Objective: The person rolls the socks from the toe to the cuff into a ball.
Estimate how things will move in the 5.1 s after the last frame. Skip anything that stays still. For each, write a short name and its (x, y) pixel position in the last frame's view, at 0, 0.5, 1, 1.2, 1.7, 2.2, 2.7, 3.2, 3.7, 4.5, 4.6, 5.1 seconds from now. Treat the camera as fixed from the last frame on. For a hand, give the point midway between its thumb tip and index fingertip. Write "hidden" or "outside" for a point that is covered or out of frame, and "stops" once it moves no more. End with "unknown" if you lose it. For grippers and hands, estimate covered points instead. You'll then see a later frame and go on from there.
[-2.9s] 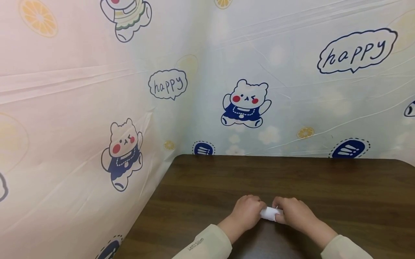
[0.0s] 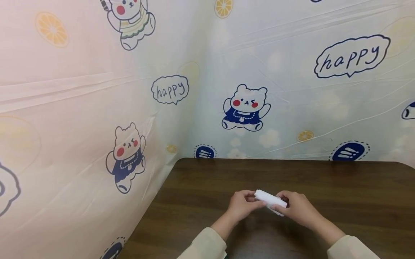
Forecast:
white socks: (270, 201) (270, 205) (267, 209) (266, 213) (267, 217) (270, 209) (269, 202) (269, 205) (268, 207) (270, 213) (270, 214) (270, 207)
left hand: (256, 200) (258, 198) (260, 202) (260, 207) (263, 212) (262, 200) (264, 206) (264, 209) (263, 210) (263, 217) (263, 217) (258, 206)
right hand: (267, 205) (266, 210) (264, 208) (262, 206) (259, 209) (261, 205) (263, 200) (262, 202) (268, 194) (268, 203) (268, 205) (268, 201)

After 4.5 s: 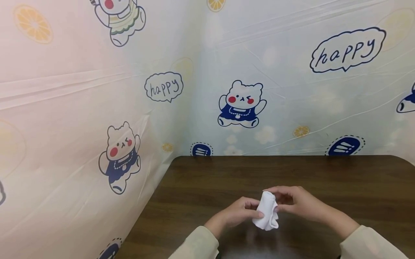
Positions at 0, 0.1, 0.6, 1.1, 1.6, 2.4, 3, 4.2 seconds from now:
white socks: (267, 211) (267, 212) (267, 204) (268, 199) (266, 198) (267, 201) (265, 204) (273, 211)
left hand: (260, 214) (260, 215) (255, 204) (257, 197) (264, 201) (261, 201) (258, 204) (266, 209)

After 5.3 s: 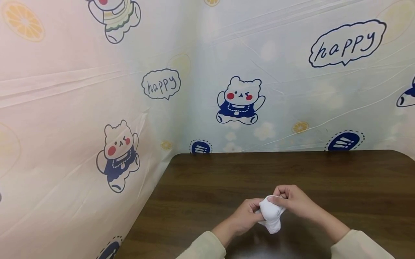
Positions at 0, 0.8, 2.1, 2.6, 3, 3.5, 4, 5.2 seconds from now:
white socks: (272, 213) (269, 207) (269, 204) (265, 203) (266, 201) (265, 200) (268, 195) (270, 198)
left hand: (266, 214) (256, 203) (266, 201) (260, 197) (261, 196) (257, 195) (255, 190) (254, 191)
right hand: (267, 201) (264, 197) (264, 196) (264, 199) (259, 200) (261, 200) (273, 198) (275, 204)

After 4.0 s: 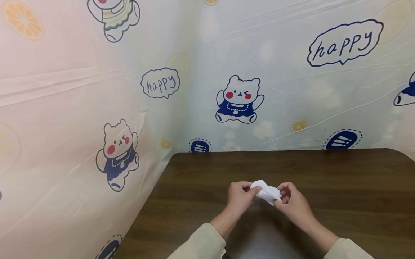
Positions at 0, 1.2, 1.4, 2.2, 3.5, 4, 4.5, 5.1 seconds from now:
white socks: (267, 193) (269, 196) (270, 197) (269, 199) (265, 191) (264, 185) (263, 184) (264, 188)
right hand: (271, 196) (274, 202) (276, 202) (276, 204) (265, 195) (265, 189) stops

